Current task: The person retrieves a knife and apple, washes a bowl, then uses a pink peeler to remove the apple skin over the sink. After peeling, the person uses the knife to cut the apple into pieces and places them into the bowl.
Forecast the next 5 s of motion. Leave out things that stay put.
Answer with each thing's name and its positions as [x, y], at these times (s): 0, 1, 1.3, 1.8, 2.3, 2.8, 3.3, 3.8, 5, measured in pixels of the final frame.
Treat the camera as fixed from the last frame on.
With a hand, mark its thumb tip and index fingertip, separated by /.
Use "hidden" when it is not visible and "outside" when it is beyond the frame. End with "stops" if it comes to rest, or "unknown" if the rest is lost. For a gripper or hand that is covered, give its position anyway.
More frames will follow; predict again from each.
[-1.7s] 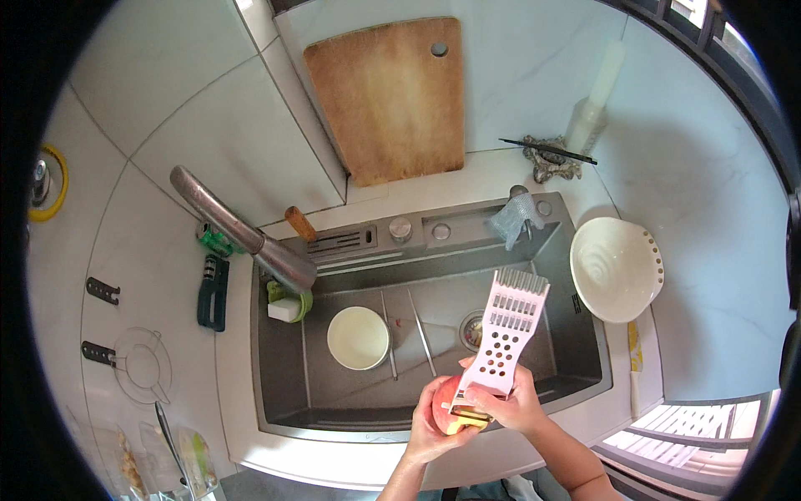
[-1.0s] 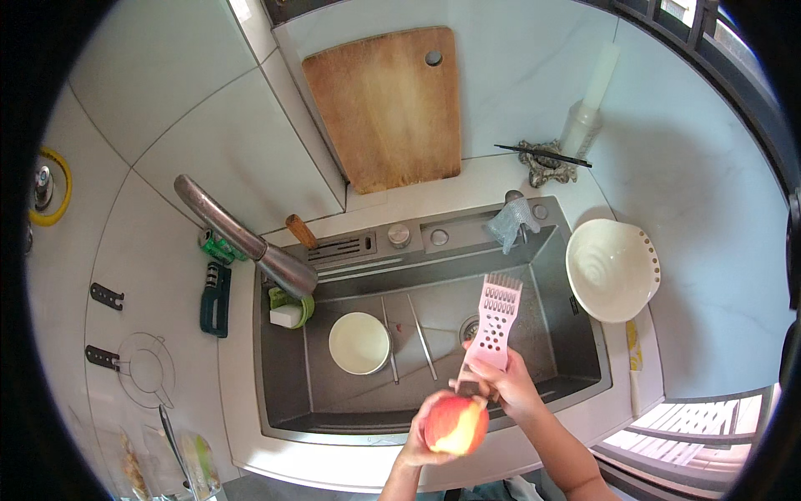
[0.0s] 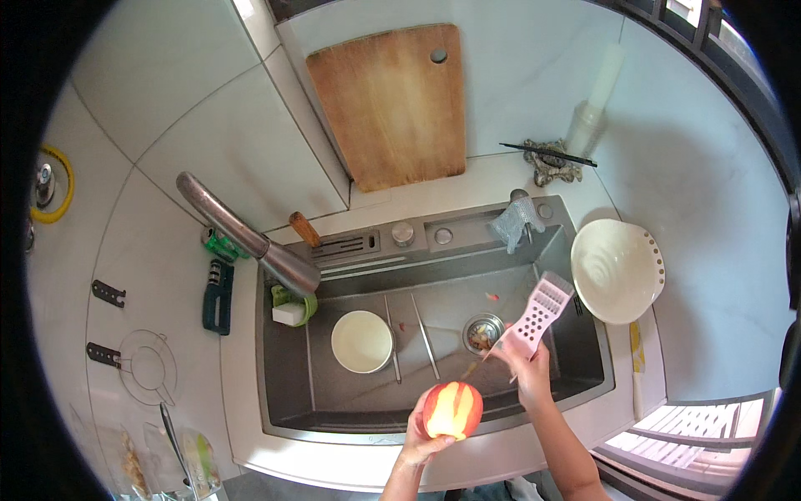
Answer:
red apple: [453, 411] [461, 414] [461, 422] [465, 441] [459, 414] [467, 420] [465, 419] [458, 428] [455, 426]
pink peeler with grater: [533, 321] [512, 341] [539, 328] [500, 339] [514, 351] [521, 340] [543, 335] [515, 335] [525, 329]
left hand: [454, 441]/[444, 389] [471, 442]/[457, 395] [459, 455]/[454, 399] [462, 461]/[464, 401] [467, 439]/[453, 392] [458, 448]/[459, 395] [445, 445]/[465, 394] [449, 466]/[471, 405] [425, 449]/[464, 402]
right hand: [498, 351]/[499, 339] [483, 386]/[482, 361] [507, 346]/[512, 335] [487, 356]/[487, 346] [476, 401]/[479, 372] [499, 374]/[494, 355] [521, 352]/[516, 339] [491, 364]/[487, 348] [492, 363]/[494, 343]

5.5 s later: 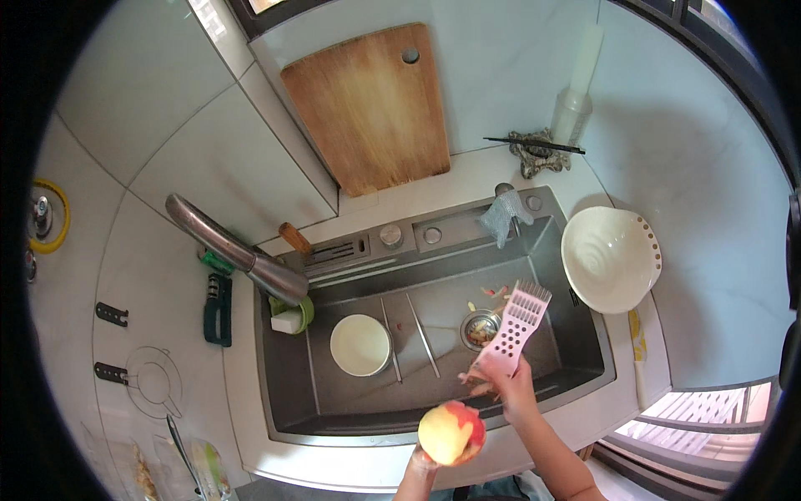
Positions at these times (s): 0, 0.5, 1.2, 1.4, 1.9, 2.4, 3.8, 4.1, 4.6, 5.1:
red apple: [451, 433] [453, 416] [453, 414] [461, 418] [460, 413] [448, 401] [426, 408] [433, 410] [467, 399] [454, 425]
pink peeler with grater: [511, 334] [511, 346] [485, 355] [480, 345] [511, 345] [574, 260] [651, 289] [663, 290] [552, 341] [510, 319]
large cream bowl with holes in its rim: [611, 259] [611, 259] [611, 259] [611, 259] [611, 259] [517, 306] [598, 270] [607, 254] stops
left hand: [426, 454]/[459, 401] [423, 432]/[445, 383] [465, 431]/[451, 389] [468, 443]/[452, 392] [469, 435]/[448, 386] [453, 417]/[436, 382] [416, 425]/[413, 390] [424, 427]/[421, 389] [454, 416]/[459, 384] [444, 448]/[451, 390]
right hand: [486, 364]/[486, 351] [478, 394]/[480, 363] [456, 406]/[460, 373] [465, 389]/[466, 361] [483, 387]/[483, 361] [553, 282]/[555, 274] [629, 301]/[624, 301] [644, 297]/[640, 294] [512, 382]/[509, 368] [495, 344]/[484, 342]

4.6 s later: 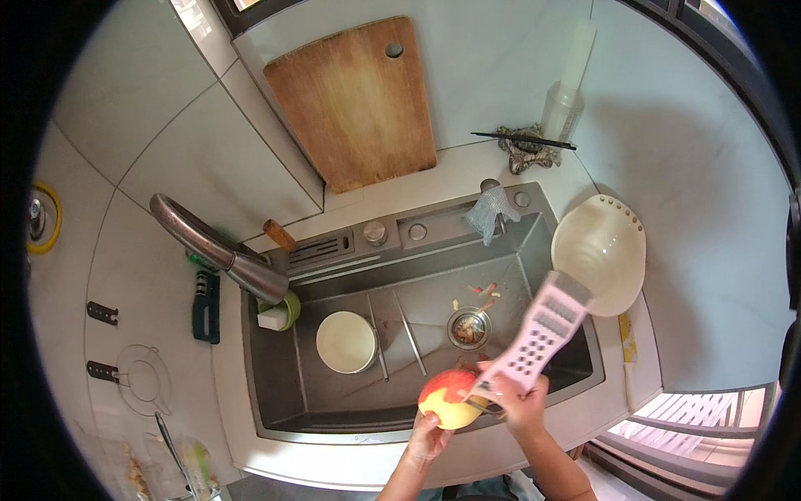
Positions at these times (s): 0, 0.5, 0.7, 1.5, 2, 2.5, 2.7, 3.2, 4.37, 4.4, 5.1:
red apple: [451, 400] [435, 426] [430, 421] [435, 420] [439, 416] [435, 416] [436, 421] [432, 421] [448, 419] [448, 422] [450, 409]
pink peeler with grater: [536, 343] [494, 319] [529, 312] [470, 347] [501, 336] [488, 326] [522, 324] [513, 317] [469, 315] [473, 306] [465, 299]
left hand: [437, 417]/[443, 383] [425, 449]/[434, 390] [413, 442]/[433, 391] [402, 418]/[434, 389] [402, 412]/[441, 391] [408, 431]/[445, 395] [407, 436]/[447, 390] [386, 430]/[448, 396] [452, 439]/[441, 394] [452, 441]/[442, 394] [461, 437]/[442, 384]
right hand: [494, 385]/[492, 370] [478, 344]/[467, 342] [497, 344]/[486, 337] [449, 398]/[440, 387] [474, 376]/[464, 365] [464, 365]/[454, 357] [492, 347]/[483, 340] [479, 348]/[473, 335] [453, 357]/[450, 353] [459, 345]/[456, 343] [453, 342]/[449, 340]

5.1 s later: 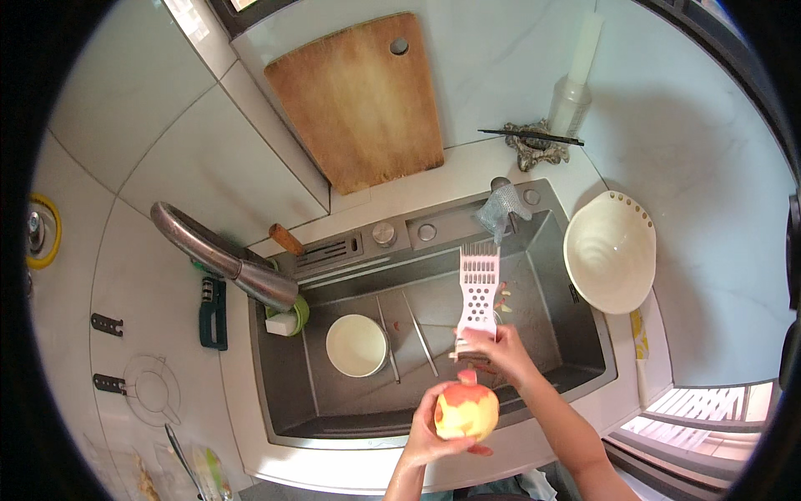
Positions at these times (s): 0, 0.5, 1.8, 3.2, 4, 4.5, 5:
red apple: [466, 412] [461, 398] [443, 415] [464, 415] [453, 410] [446, 429] [453, 439]
pink peeler with grater: [478, 299] [503, 321] [528, 309] [522, 348] [512, 340] [499, 322] [481, 325]
left hand: [477, 440]/[457, 387] [442, 405]/[447, 379] [394, 416]/[456, 386] [454, 425]/[456, 390] [438, 429]/[444, 391] [421, 443]/[449, 399] [411, 444]/[457, 403]
right hand: [467, 344]/[462, 341] [479, 356]/[470, 349] [501, 348]/[487, 340] [486, 393]/[478, 378] [475, 386]/[470, 371] [481, 335]/[473, 337] [469, 360]/[459, 359]

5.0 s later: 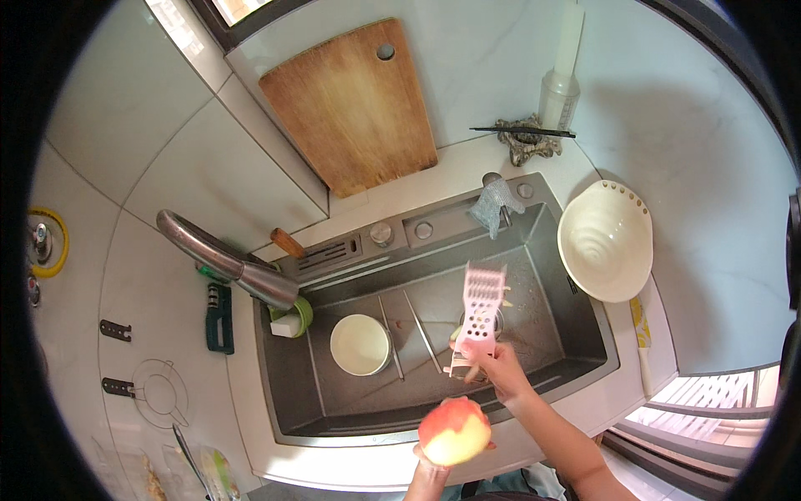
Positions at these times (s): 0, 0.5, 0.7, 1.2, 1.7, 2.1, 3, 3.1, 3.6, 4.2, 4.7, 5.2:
red apple: [454, 432] [449, 407] [459, 413] [453, 411] [450, 418] [454, 444] [454, 439] [458, 439] [449, 425] [450, 430] [445, 421] [453, 415]
pink peeler with grater: [478, 318] [488, 352] [485, 326] [499, 346] [529, 315] [498, 312] [513, 343] [500, 357] [531, 328] [504, 346] [517, 301] [470, 345]
left hand: [413, 437]/[457, 397] [449, 416]/[443, 381] [459, 434]/[451, 389] [450, 429]/[445, 384] [418, 433]/[453, 390] [405, 435]/[458, 406] [452, 418]/[473, 413] [452, 417]/[475, 408] [436, 420]/[472, 408] [442, 412]/[475, 397] [436, 412]/[469, 398] [461, 428]/[436, 381]
right hand: [468, 353]/[458, 353] [460, 391]/[454, 378] [473, 369]/[461, 362] [470, 392]/[464, 379] [496, 352]/[485, 346] [482, 339]/[471, 335] [498, 394]/[484, 378] [486, 405]/[470, 395] [502, 381]/[491, 372] [474, 407]/[462, 394] [496, 327]/[496, 318] [457, 400]/[447, 376]

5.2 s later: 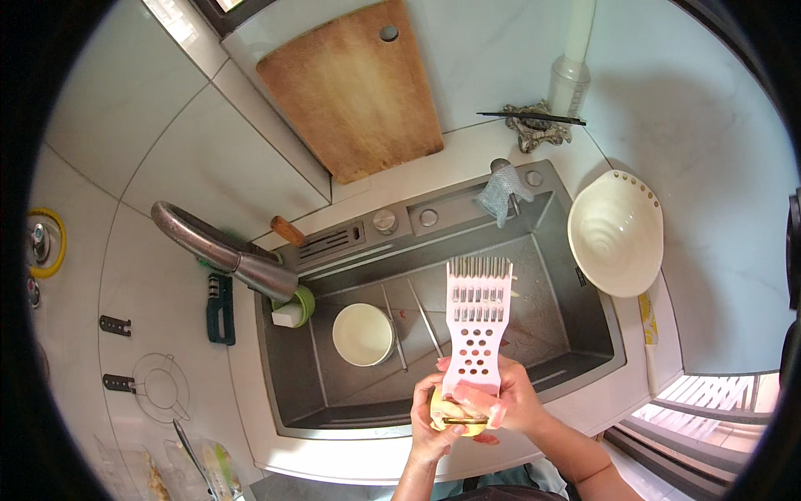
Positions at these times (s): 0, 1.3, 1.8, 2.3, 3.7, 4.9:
red apple: [457, 411] [462, 442] [467, 412] [467, 398] [453, 437] [477, 430]
pink peeler with grater: [476, 339] [499, 298] [488, 343] [516, 310] [510, 312] [515, 292]
left hand: [465, 425]/[440, 375] [444, 421]/[466, 408] [483, 429]/[457, 378] [474, 420]/[453, 372] [426, 414]/[449, 390] [462, 449]/[467, 390]
right hand: [461, 398]/[452, 371] [481, 341]/[469, 339] [470, 397]/[465, 378] [500, 353]/[480, 345] [500, 332]/[479, 336] [498, 321]/[480, 315]

